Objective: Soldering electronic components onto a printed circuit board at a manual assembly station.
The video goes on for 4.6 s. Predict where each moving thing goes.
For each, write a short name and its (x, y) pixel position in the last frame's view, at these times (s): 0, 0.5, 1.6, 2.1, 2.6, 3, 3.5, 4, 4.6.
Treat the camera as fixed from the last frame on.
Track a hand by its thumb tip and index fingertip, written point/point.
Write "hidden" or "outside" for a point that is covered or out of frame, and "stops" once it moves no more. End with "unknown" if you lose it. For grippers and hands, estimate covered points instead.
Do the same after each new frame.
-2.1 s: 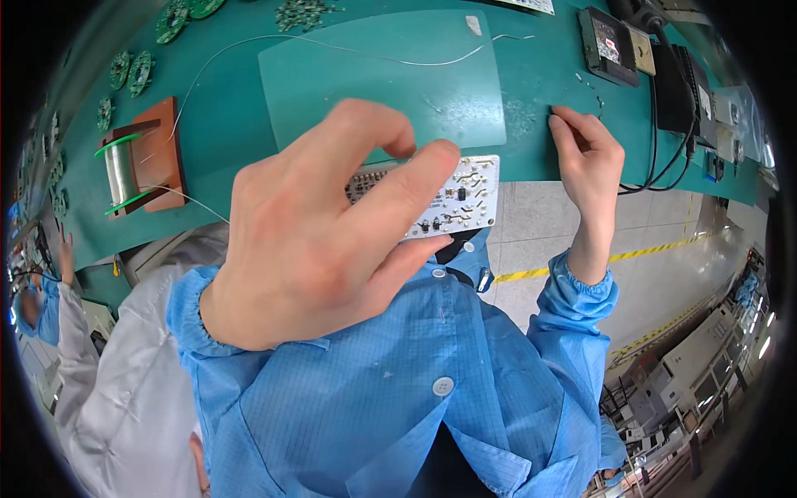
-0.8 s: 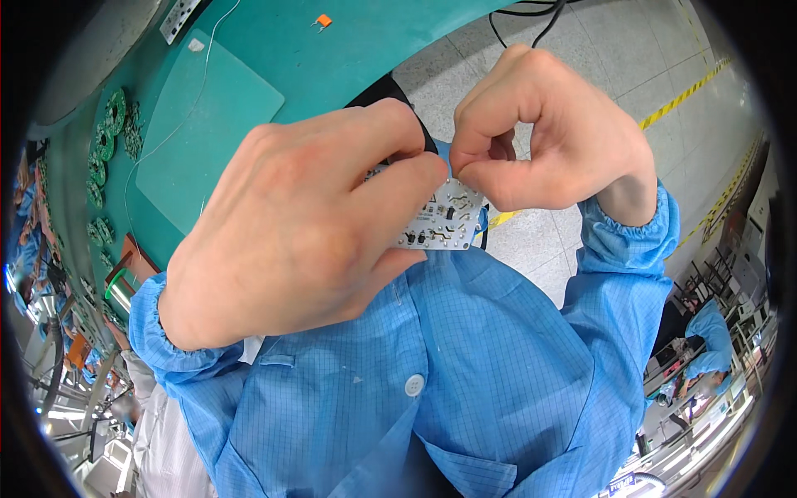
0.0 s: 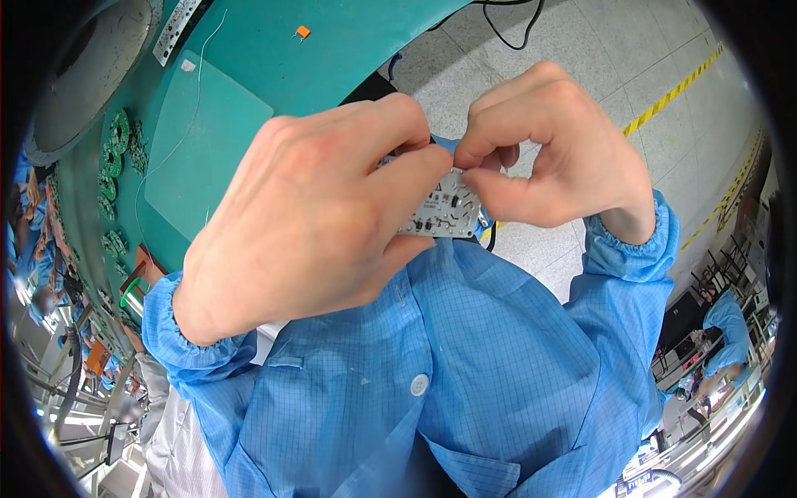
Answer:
white rectangular circuit board: (421, 204) (432, 199) (308, 187) (192, 214) (200, 217) (211, 225) (211, 226) (208, 241) (216, 238)
small orange capacitor: (303, 31) (303, 31) (303, 31) hidden hidden hidden hidden (227, 190) (237, 190)
left hand: (391, 240)/(437, 162) (401, 233)/(451, 155) (328, 236)/(306, 145) (147, 214)/(206, 168) (161, 228)/(228, 181) (181, 236)/(245, 186) (181, 225)/(245, 206) (167, 256)/(251, 202) (179, 245)/(262, 215)
right hand: (484, 179)/(486, 170) (496, 175)/(499, 168) (498, 49)/(492, 45) (334, 27)/(338, 17) (255, 153)/(202, 152) (254, 150)/(208, 147) (280, 148)/(233, 149) (271, 177)/(220, 179) (296, 177)/(222, 187)

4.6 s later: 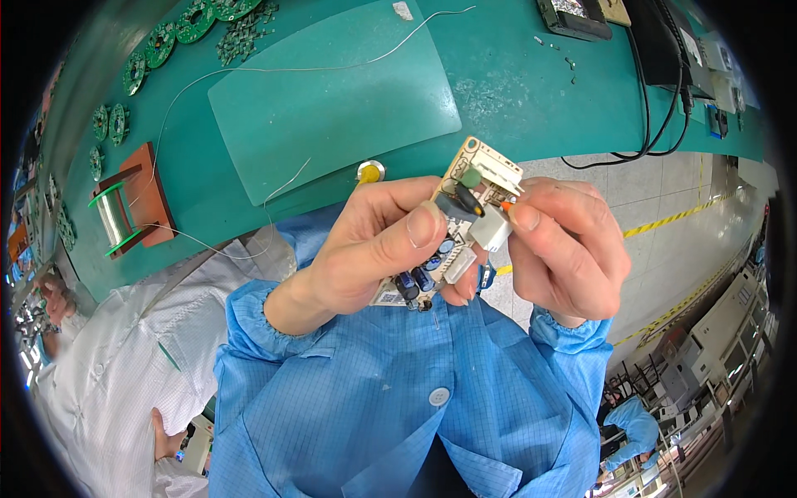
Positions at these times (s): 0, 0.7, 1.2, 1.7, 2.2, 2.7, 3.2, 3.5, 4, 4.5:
white rectangular circuit board: (448, 227) (456, 254) (455, 230) (490, 197) (504, 205) (412, 237) (412, 233) (406, 226) (408, 203) (392, 254)
small orange capacitor: (506, 205) (508, 253) (493, 238) (474, 241) (456, 243) (438, 245) (426, 236) (420, 232) (404, 200) (395, 229)
left hand: (423, 211)/(486, 230) (416, 209)/(486, 246) (403, 270)/(393, 200) (487, 252)/(487, 227) (484, 250)/(474, 245) (407, 264)/(429, 230) (415, 250)/(417, 219) (409, 242)/(409, 210) (396, 214)/(407, 195) (376, 228)/(395, 226)
right hand: (504, 213)/(519, 202) (541, 290)/(511, 85) (495, 293)/(501, 151) (515, 258)/(531, 148) (506, 255)/(523, 154) (433, 280)/(446, 177) (419, 271)/(443, 178) (420, 269)/(433, 166) (429, 208)/(419, 161) (422, 223)/(411, 200)

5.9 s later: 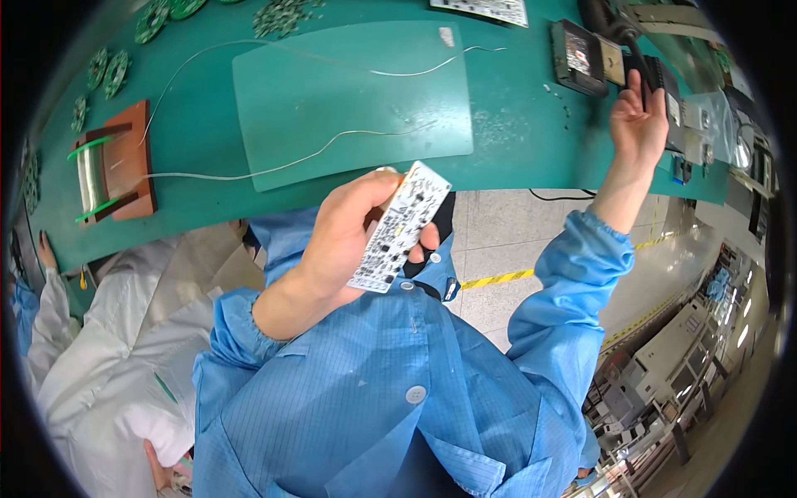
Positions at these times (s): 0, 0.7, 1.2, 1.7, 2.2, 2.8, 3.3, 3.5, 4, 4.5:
white rectangular circuit board: (400, 227) (397, 224) (398, 224) (397, 225) (397, 224) (397, 223) (398, 225) (398, 224) (451, 246) (470, 223)
small orange capacitor: (401, 179) (400, 180) (401, 180) (402, 179) (403, 178) (404, 176) (405, 178) (407, 178) (461, 258) (499, 219)
black-handled soldering iron: (635, 65) (541, 196) (517, 183) (514, 182) (515, 182) (535, 220) (516, 226) (518, 225) (534, 161) (555, 158)
right hand: (659, 95)/(638, 74) (573, 226)/(569, 199) (545, 214)/(536, 181) (543, 213)/(535, 182) (543, 212)/(536, 180) (564, 254)/(561, 217) (547, 256)/(539, 226) (554, 256)/(546, 223) (486, 303)/(554, 193) (515, 244)/(571, 180)

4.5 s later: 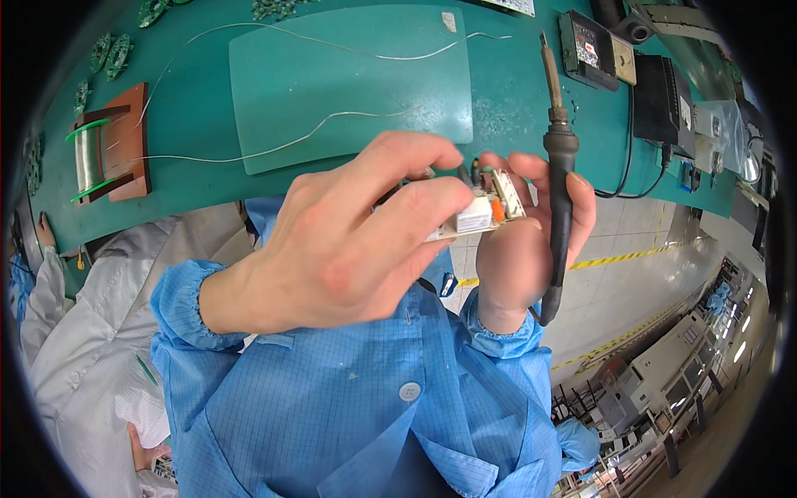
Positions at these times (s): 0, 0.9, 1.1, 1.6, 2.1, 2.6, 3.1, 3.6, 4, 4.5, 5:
white rectangular circuit board: (463, 212) (453, 111) (402, 105) stops
black-handled soldering iron: (560, 147) (561, 123) (521, 96) (596, 105) (563, 156) (571, 143) (596, 127) (541, 155) (524, 146) stops
solder wire strand from spool: hidden (343, 119) (229, 196) (421, 196) (335, 210) (321, 191) (304, 173) (289, 141) (293, 143) stops
left hand: (432, 242)/(453, 193) (330, 134)/(334, 125) (360, 161)/(365, 147) (410, 202)/(420, 186) (455, 234)/(462, 220) (446, 213)/(453, 194) (438, 193)/(446, 177) (409, 119)/(398, 120) (409, 124)/(398, 121) (409, 124)/(398, 121) (410, 122)/(406, 117)
right hand: (514, 238)/(577, 172) (516, 147)/(560, 130) (486, 135)/(522, 110) (592, 132)/(602, 109) (496, 220)/(574, 189) (516, 208)/(586, 172) (539, 174)/(610, 149) (564, 189)/(564, 163) (540, 171)/(544, 155) (547, 170)/(549, 156) (545, 165)/(548, 146)

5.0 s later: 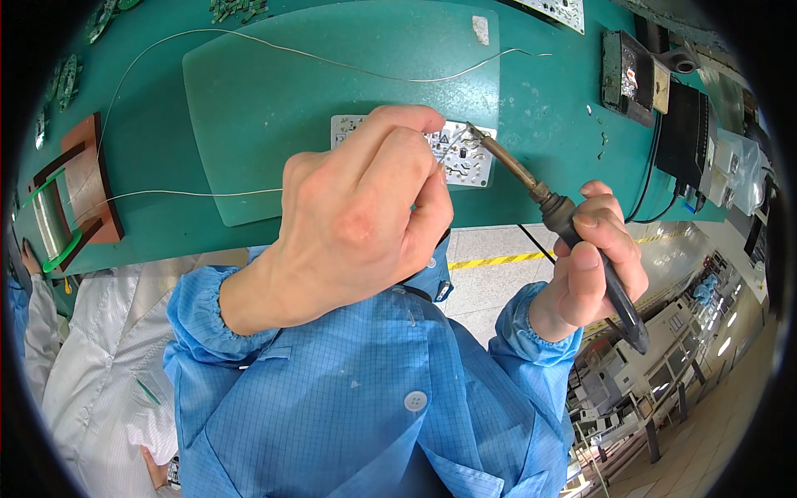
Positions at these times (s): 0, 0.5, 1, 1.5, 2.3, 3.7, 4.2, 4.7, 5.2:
white rectangular circuit board: (433, 149) (433, 149) (433, 149) (433, 149) (433, 149) (433, 149) (433, 149) (477, 235) (483, 290)
black-handled soldering iron: (558, 213) (579, 215) (637, 186) (559, 221) (640, 165) (612, 228) (646, 163) (682, 290) (683, 359)
solder wire strand from spool: (278, 190) (279, 183) (278, 185) (281, 184) (275, 193) (271, 220) (194, 235) stops
left hand: (420, 169)/(417, 171) (419, 171)/(416, 173) (419, 168)/(413, 173) (421, 165)/(418, 172) (411, 189)/(407, 193) (412, 212)/(400, 223) (382, 171)/(398, 129) (442, 266)/(506, 210) (468, 320)/(562, 312)
right hand: (573, 251)/(579, 218) (600, 248)/(602, 205) (628, 217)/(643, 189) (566, 250)/(576, 223) (627, 185)/(645, 160) (624, 268)/(633, 223) (626, 173)/(642, 151) (521, 275)/(623, 229) (533, 296)/(627, 241)

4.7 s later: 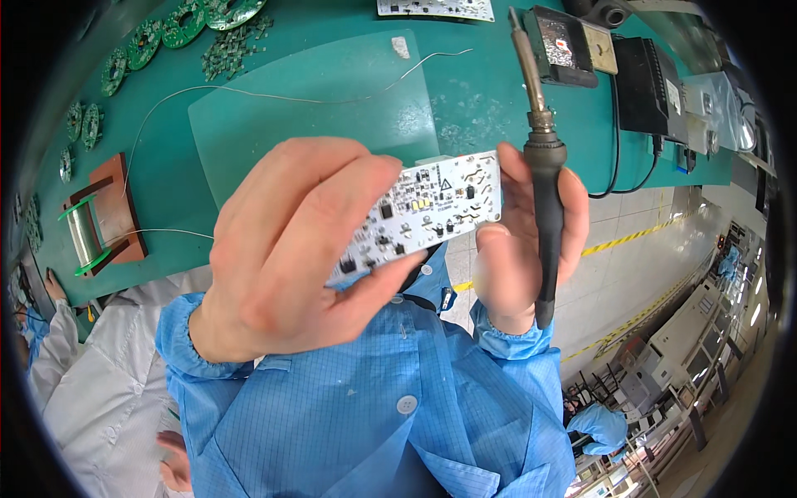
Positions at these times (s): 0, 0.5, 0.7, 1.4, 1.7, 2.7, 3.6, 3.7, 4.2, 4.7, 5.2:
white rectangular circuit board: (417, 209) (426, 250) (430, 251) (440, 196) (443, 174) (361, 169) (373, 160) (382, 168) (417, 200) (426, 208) (437, 208)
black-handled soldering iron: (544, 156) (569, 213) (581, 218) (551, 238) (546, 200) (652, 49) (647, 67) stops
left hand: (385, 236)/(389, 162) (411, 278)/(424, 213) (415, 277)/(430, 221) (404, 242)/(406, 176) (423, 218)/(425, 154) (341, 217)/(330, 143) (348, 211)/(322, 133) (360, 219)/(332, 135) (387, 248)/(382, 153) (376, 277)/(318, 150) (372, 291)/(334, 170)
right hand: (468, 240)/(555, 171) (482, 255)/(562, 181) (485, 257)/(569, 183) (501, 235)/(574, 173) (502, 201)/(555, 149) (635, 37)/(624, 30) (630, 91)/(613, 69) (595, 153)/(587, 89) (471, 275)/(524, 125) (483, 289)/(551, 152) (491, 281)/(546, 148)

